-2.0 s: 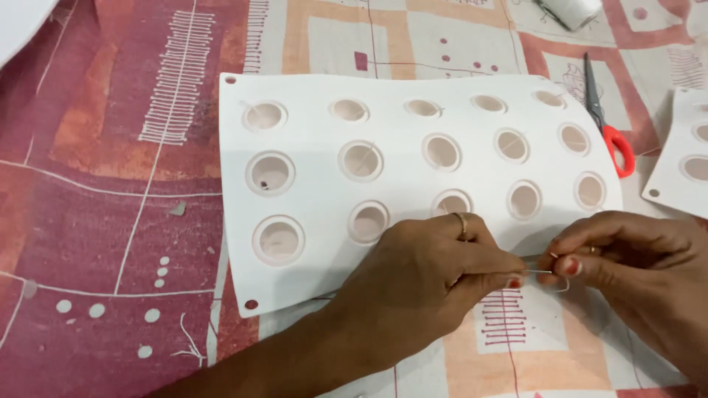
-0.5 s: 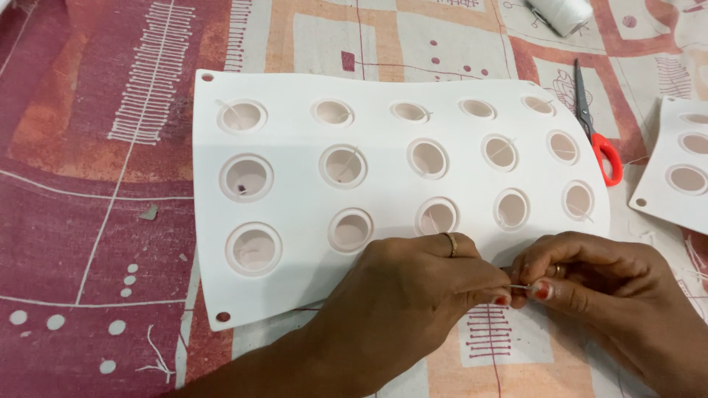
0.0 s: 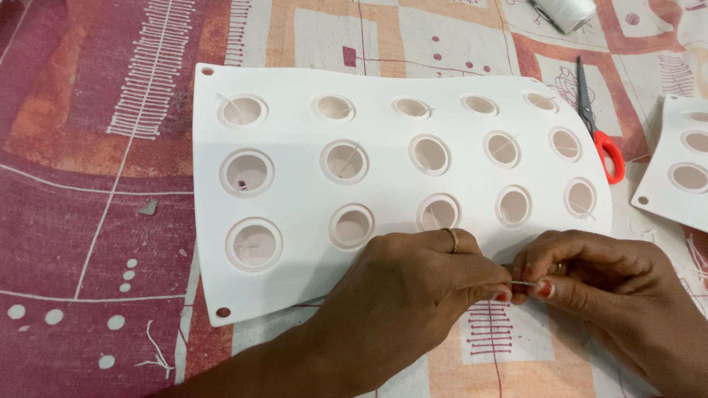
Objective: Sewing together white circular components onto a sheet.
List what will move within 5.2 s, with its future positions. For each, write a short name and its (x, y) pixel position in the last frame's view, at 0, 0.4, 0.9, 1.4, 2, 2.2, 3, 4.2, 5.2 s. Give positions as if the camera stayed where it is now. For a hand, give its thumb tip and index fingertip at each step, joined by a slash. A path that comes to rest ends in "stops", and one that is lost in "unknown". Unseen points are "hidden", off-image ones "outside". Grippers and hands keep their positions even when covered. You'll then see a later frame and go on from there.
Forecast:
long metal needle: (520, 283) (520, 282) (521, 290) (523, 298) (530, 296) (529, 297) (527, 298) (512, 286) (527, 293)
short white thread: (537, 285) (539, 285) (541, 293) (535, 297) (537, 294) (542, 303) (530, 302) hidden (537, 300)
left hand: (483, 302)/(509, 283) (488, 301)/(513, 284) (496, 302)/(511, 289) (504, 311)/(515, 295) (510, 308)/(522, 292) (508, 311)/(522, 292) (498, 310)/(516, 296) (504, 302)/(503, 294) (516, 314)/(514, 306)
right hand: (540, 285)/(531, 280) (540, 285)/(535, 281) (558, 290)/(537, 280) (542, 280)/(526, 287) (542, 288)/(530, 271) (541, 288)/(529, 283) (538, 299)/(528, 292) (547, 304)/(531, 278) (565, 291)/(555, 280)

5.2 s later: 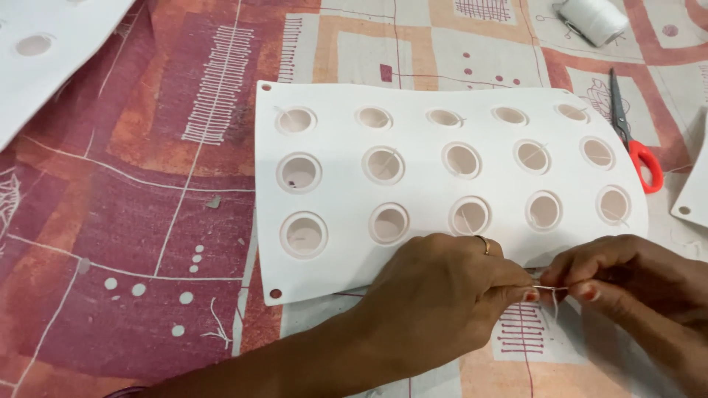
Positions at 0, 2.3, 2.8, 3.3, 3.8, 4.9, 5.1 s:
white silicone mold with round cavities: (448, 174) (541, 188) (540, 185) (540, 191) (534, 211) (531, 237) (526, 240)
long metal needle: (542, 287) hidden hidden (503, 297) (486, 219) (491, 279) (508, 284)
left hand: (527, 299)/(526, 294) (465, 226)/(468, 226) (466, 227)/(469, 212) (489, 245)/(492, 225) (446, 184)/(457, 171) (495, 264)/(485, 240) (518, 289)/(505, 260)

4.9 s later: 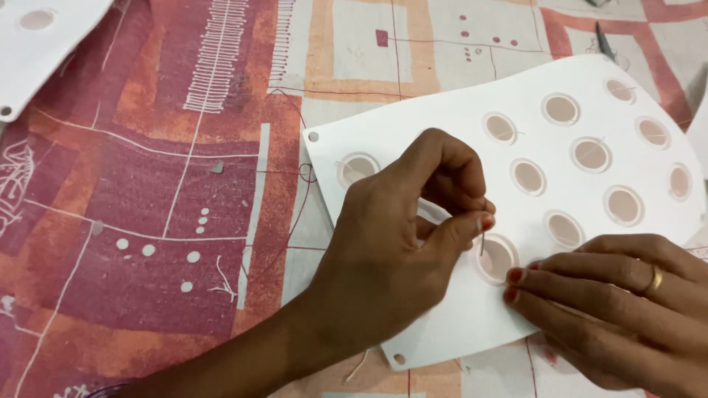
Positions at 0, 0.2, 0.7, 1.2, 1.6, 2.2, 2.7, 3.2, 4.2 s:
long metal needle: (483, 234) (502, 240) (542, 253) (573, 263) (591, 252) (596, 247) (606, 227) (601, 216) hidden
short white thread: hidden hidden hidden hidden (524, 255) (514, 258) (522, 254) (520, 244) (529, 306)
left hand: (488, 220)/(477, 196) (509, 241)/(494, 211) (550, 311)/(563, 236) (517, 306)/(540, 248) (514, 306)/(540, 247) (507, 265)/(515, 242) (502, 257)/(514, 239) (506, 259)/(508, 244) (348, 88)/(310, 105)
right hand: (535, 332)/(514, 288) (535, 349)/(523, 282) (547, 294)/(526, 259) (573, 281)/(562, 250) (603, 263)/(584, 246) (633, 237)/(614, 231) (639, 208)/(627, 207) (634, 206)/(613, 200) unknown

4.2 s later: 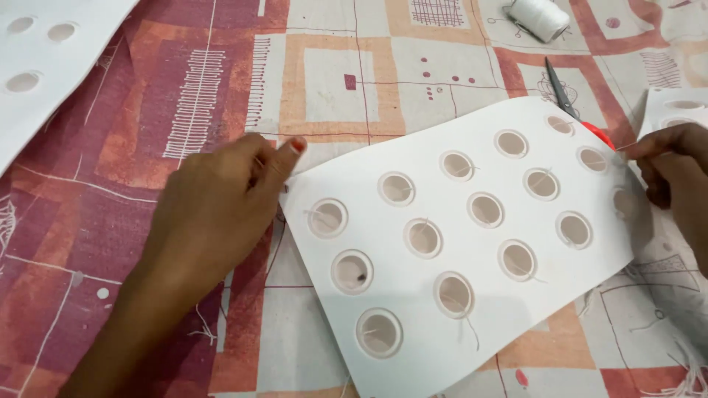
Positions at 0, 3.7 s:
white silicone mold with round cavities: (476, 227) outside
left hand: (292, 141)/(262, 156) (41, 31)/(36, 22)

